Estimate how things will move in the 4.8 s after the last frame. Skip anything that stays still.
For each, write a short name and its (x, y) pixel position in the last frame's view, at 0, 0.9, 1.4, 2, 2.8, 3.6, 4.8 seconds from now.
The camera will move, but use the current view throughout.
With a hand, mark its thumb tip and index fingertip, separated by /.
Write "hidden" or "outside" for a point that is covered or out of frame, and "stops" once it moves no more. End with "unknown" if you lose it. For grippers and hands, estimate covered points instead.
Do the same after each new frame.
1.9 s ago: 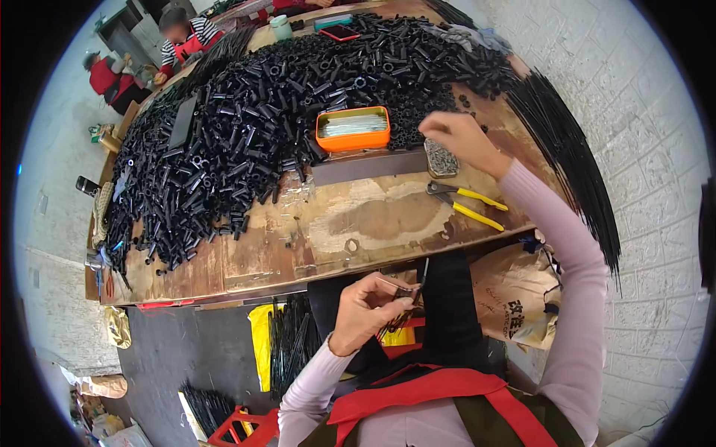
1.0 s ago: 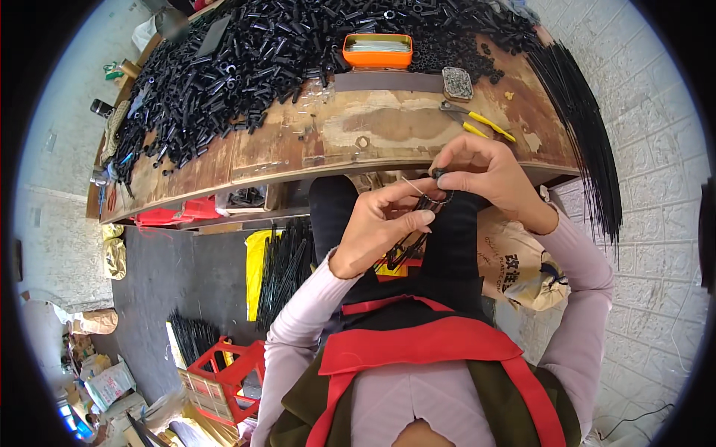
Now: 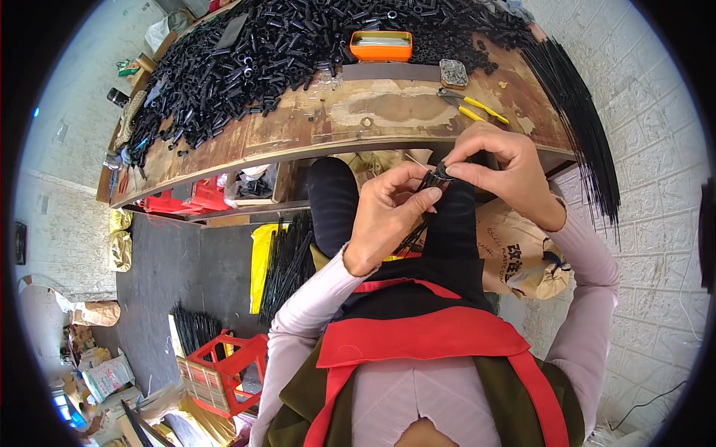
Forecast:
black umbrella rib assembly: (423, 207) (454, 213) (406, 201) (357, 175) (350, 176) (361, 138) (380, 212)
small black plastic cap: (443, 170) (468, 185) (405, 163) (323, 130) (331, 132) (350, 111) (371, 186)
yellow-handled pliers: (469, 104) (469, 104) (469, 104) (469, 104) (469, 104) (469, 104) (428, 189)
left hand: (438, 195)/(439, 181) (452, 189)/(460, 188) (410, 181)/(399, 169) (340, 146)/(323, 122) (337, 143)/(339, 121) (365, 116)/(362, 108) (393, 196)/(396, 164)
right hand: (455, 173)/(453, 163) (474, 203)/(478, 180) (406, 177)/(410, 141) (362, 203)/(360, 194) (353, 193)/(357, 188) (429, 157)/(433, 148) (438, 194)/(416, 155)

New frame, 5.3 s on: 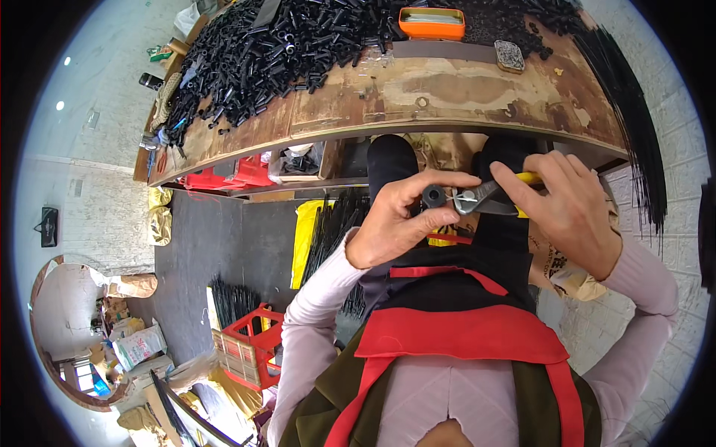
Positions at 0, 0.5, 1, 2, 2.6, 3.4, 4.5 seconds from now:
black umbrella rib assembly: (434, 212) (427, 216) (446, 201) (428, 189) (437, 174) (442, 148) (451, 197)
small black plastic cap: (433, 196) (438, 209) (446, 188) (423, 172) (434, 161) (443, 127) (458, 165)
yellow-handled pliers: (509, 193) (508, 226) (508, 228) (474, 215) (495, 193) (517, 54) (529, 160)
left hand: (462, 220)/(468, 180) (460, 234)/(469, 190) (463, 202)/(474, 174) (434, 185)/(451, 172) (447, 169)/(450, 150) (451, 133)/(463, 122) (452, 168)/(476, 152)
right hand: (531, 196)/(503, 165) (510, 240)/(496, 203) (515, 254)/(502, 225) (463, 231)/(457, 237) (489, 205)/(498, 214) (518, 61)/(521, 58) (485, 178)/(486, 165)

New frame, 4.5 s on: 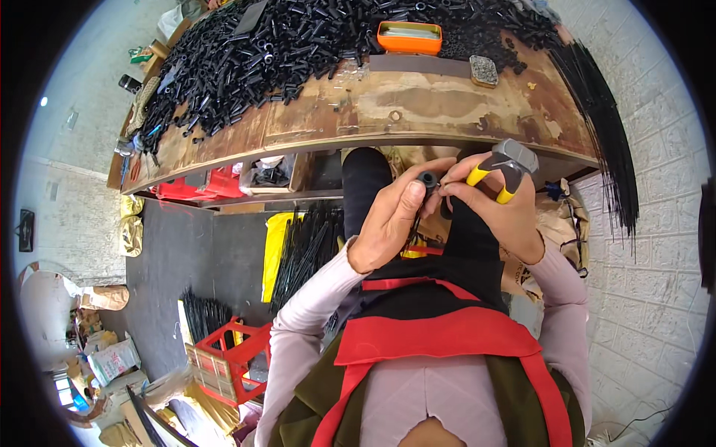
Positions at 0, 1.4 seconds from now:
black umbrella rib assembly: (421, 210) (393, 199)
small black plastic cap: (427, 179) (394, 158)
yellow-handled pliers: (498, 172) (442, 131)
left hand: (422, 182)/(445, 165) (382, 158)/(412, 136)
right hand: (454, 191)/(455, 178) (429, 164)/(434, 162)

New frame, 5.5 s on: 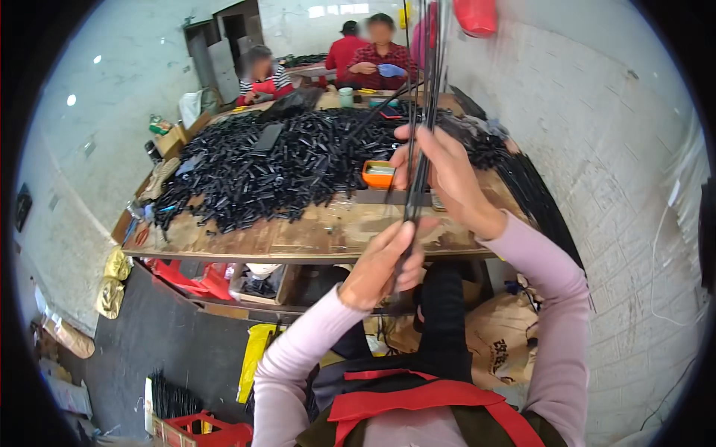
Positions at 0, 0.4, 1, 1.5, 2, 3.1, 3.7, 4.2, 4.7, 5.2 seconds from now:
bundle of black umbrella ribs: (421, 168) (359, 194) (408, 202) (390, 217) (357, 220) (361, 197) (409, 173) (416, 193) (380, 198) (390, 219)
single silvery umbrella rib: hidden (326, 185) hidden hidden hidden (413, 217) hidden hidden hidden hidden
left hand: (408, 224)/(432, 227) (357, 231)/(374, 240) (376, 285)/(396, 278) (376, 283)/(393, 287) (364, 264)/(374, 261) (374, 238)/(374, 243) (409, 228)/(416, 224) (417, 221)/(424, 220) (382, 241)/(391, 228) (388, 222)/(407, 226)
right hand: (432, 123)/(409, 130) (392, 142)/(395, 155) (423, 82)/(419, 91) (403, 100)/(377, 112) (420, 172)/(439, 193) (409, 167)/(413, 185) (551, 205)/(552, 205) (477, 174)/(474, 173) (405, 89)/(387, 104) (390, 120)/(368, 123)

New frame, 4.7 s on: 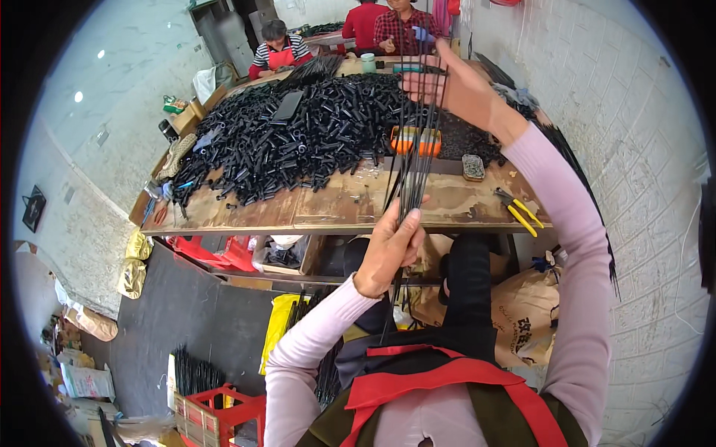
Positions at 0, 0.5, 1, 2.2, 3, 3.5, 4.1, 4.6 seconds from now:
bundle of black umbrella ribs: (414, 168) (425, 190) (434, 189) (434, 187) (431, 196) (422, 197) (414, 189) (414, 197)
left hand: (416, 213)/(425, 200) (424, 194)/(442, 198) (435, 182)/(445, 184) (432, 186)/(450, 181) (408, 181)/(439, 184) (405, 153)/(416, 158) (410, 193)/(414, 183) (411, 208)/(416, 197)
right hand: (438, 52)/(419, 69) (425, 84)/(400, 87) (431, 115)/(410, 110) (430, 114)/(407, 118) (431, 173)/(418, 167) (426, 237)/(416, 228) (402, 229)/(400, 224) (426, 181)/(419, 172)

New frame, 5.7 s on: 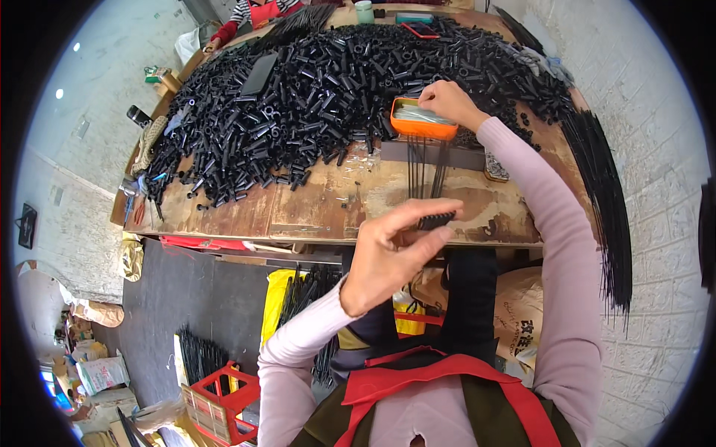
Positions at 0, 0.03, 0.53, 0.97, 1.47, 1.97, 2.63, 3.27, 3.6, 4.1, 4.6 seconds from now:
bundle of black umbrella ribs: (425, 190) (424, 191) (420, 233) (419, 237) (417, 238) (417, 242) (416, 247) (423, 216) (425, 209) (424, 220) (423, 223)
thin metal wire: hidden hidden (460, 179) (459, 184) (438, 187) (437, 195) (436, 194) (432, 208) (464, 260) (462, 298) (449, 293)
left hand: (444, 240)/(453, 204) (442, 235)/(450, 202) (430, 202)/(437, 183) (425, 199)/(433, 183) (420, 200)/(429, 187) (423, 206)/(432, 189) (422, 211)/(432, 190) (421, 252)/(434, 211) (416, 252)/(443, 213) (404, 243)/(446, 212) (406, 240)/(446, 213)
right hand: (423, 103)/(425, 101) (422, 104)/(423, 101) (492, 210)/(453, 186) (490, 211)/(453, 186) (478, 210)/(450, 188) (476, 211)/(453, 192) (494, 207)/(474, 189) (479, 157)/(467, 146) (437, 114)/(434, 113) (436, 113)/(434, 110) (448, 147)/(443, 141)

